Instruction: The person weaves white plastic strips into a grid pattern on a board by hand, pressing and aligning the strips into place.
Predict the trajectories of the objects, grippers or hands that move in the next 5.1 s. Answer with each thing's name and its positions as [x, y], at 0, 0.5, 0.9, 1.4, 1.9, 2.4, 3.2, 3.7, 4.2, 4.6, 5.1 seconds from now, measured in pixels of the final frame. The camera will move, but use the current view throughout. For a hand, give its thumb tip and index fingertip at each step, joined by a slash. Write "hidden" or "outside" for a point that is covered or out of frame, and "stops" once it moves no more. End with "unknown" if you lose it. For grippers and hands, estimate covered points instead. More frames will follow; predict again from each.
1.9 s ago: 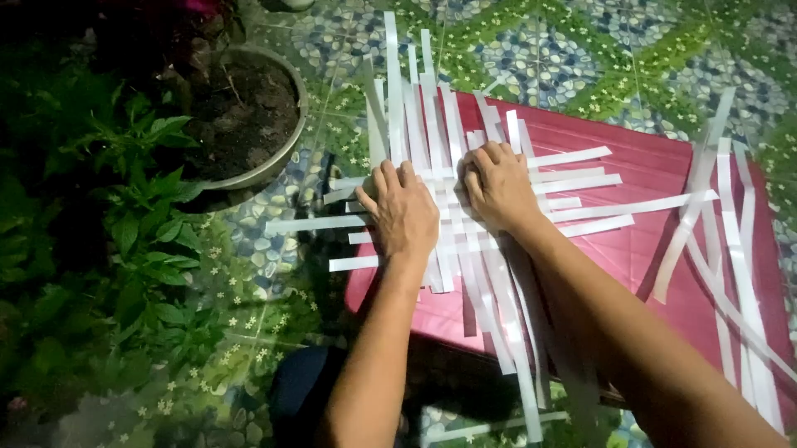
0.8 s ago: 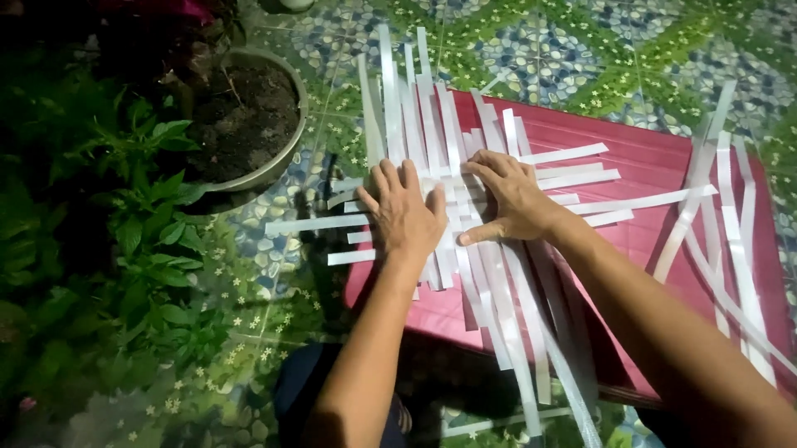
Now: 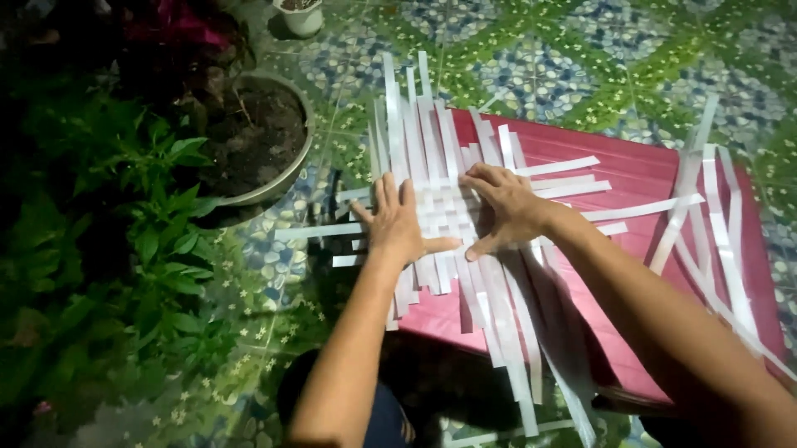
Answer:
left hand: [462, 252]/[407, 182] [446, 279]/[406, 185] [460, 268]/[407, 186] [431, 241]/[410, 181] [434, 237]/[411, 178] [449, 225]/[409, 182] [428, 214]/[423, 183] stops
right hand: [467, 266]/[459, 179] [464, 265]/[464, 178] [461, 265]/[460, 180] [461, 262]/[461, 180] [460, 259]/[461, 177] [461, 251]/[457, 179] [449, 246]/[453, 213] [455, 258]/[458, 226] [464, 259]/[474, 218] [469, 253]/[481, 209] [465, 256]/[470, 220]

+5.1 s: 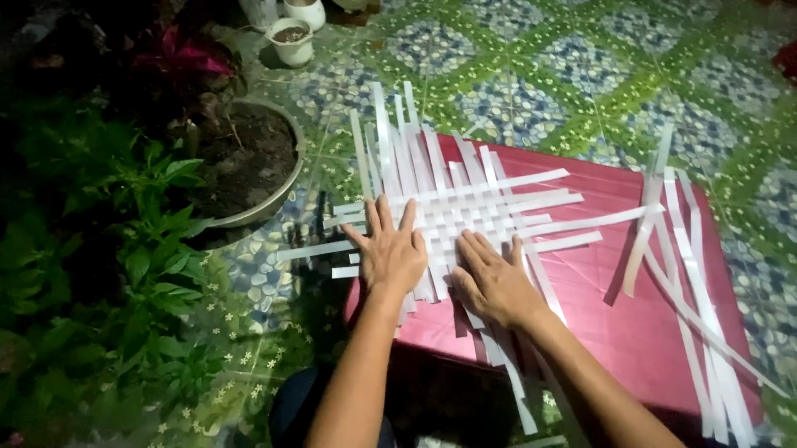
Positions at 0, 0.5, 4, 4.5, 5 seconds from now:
single white plastic strip: [649, 215] [649, 215] [666, 244] [683, 236] [667, 295]
left hand: [417, 235]/[411, 204] [417, 236]/[411, 205] [338, 400]/[268, 390] unknown
right hand: [453, 273]/[456, 239] [470, 261]/[476, 234] [641, 320]/[625, 284] [697, 277]/[691, 247] unknown

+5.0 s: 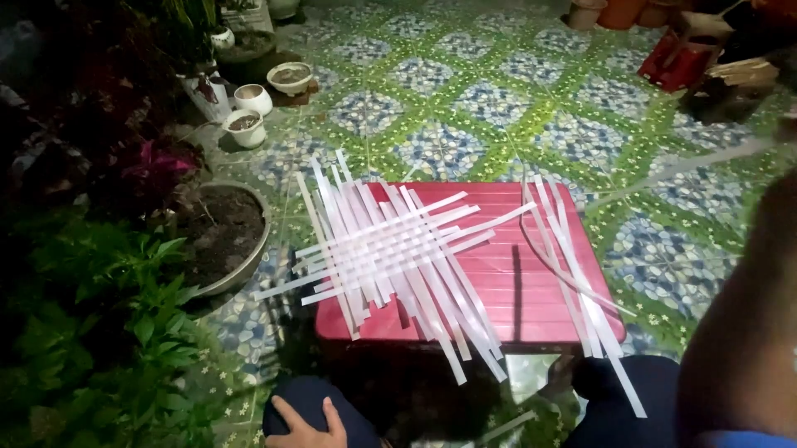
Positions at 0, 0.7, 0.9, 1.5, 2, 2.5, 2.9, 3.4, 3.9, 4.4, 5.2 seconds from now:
woven mat of white plastic strips: [380, 249] [380, 249] [380, 249] [380, 249] [380, 249] [380, 249] [380, 249] [380, 249] [380, 249] [380, 249] [364, 271]
single white plastic strip: [535, 262] [523, 309] [502, 307] [469, 296] [463, 283] [462, 283] [489, 262] [560, 273] [557, 280] [547, 277] [547, 277]
left hand: [328, 396]/[272, 397] [326, 399]/[271, 399] [326, 400]/[273, 399] [368, 257]/[344, 226] [422, 245]/[418, 228] [422, 244]/[416, 225] [421, 245]/[416, 226] [422, 246]/[418, 226] [424, 247]/[419, 228] [422, 250]/[416, 231] [408, 260]/[399, 242]

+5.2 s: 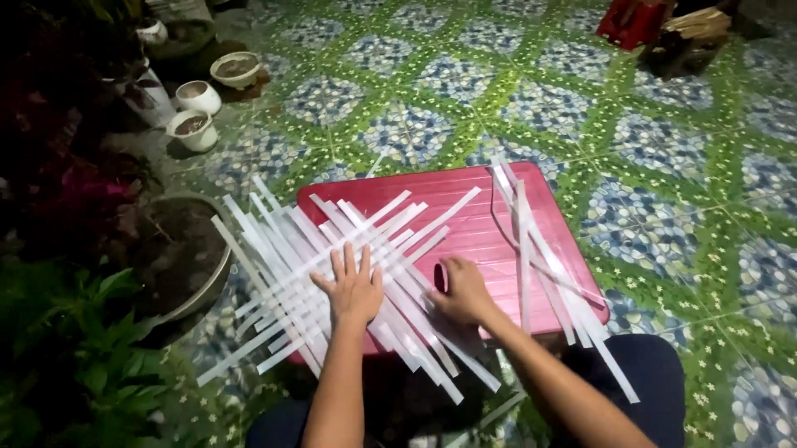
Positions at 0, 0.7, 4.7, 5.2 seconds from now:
woven mat of white plastic strips: [333, 284] [330, 284] [356, 220] [356, 220]
left hand: [377, 268]/[367, 248] [360, 267]/[343, 244] [282, 385]/[270, 388] unknown
right hand: [430, 294]/[441, 258] [393, 298]/[413, 271] [514, 270]/[559, 250] [549, 269]/[554, 271]

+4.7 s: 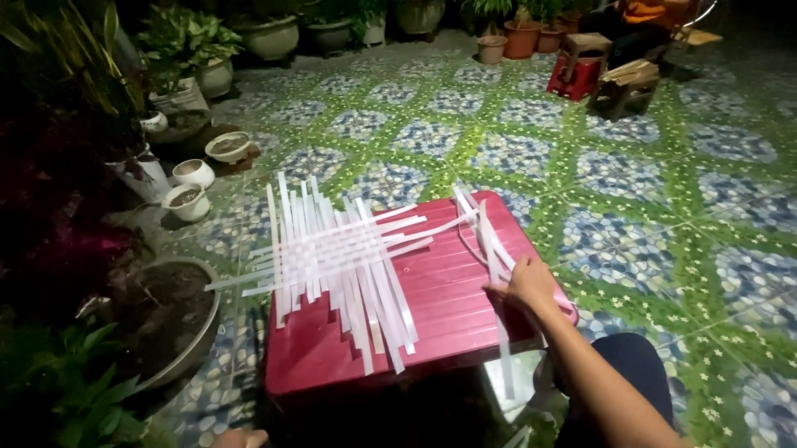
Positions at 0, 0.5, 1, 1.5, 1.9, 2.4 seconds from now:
bunch of loose white plastic strips: [518, 274] [521, 285] [544, 287] [550, 294] [510, 281] [505, 279]
right hand: [485, 287]/[525, 265] [522, 286]/[527, 288] [531, 290]/[549, 290] [534, 291]/[536, 284] [498, 281]/[513, 267] [497, 285]/[501, 275]

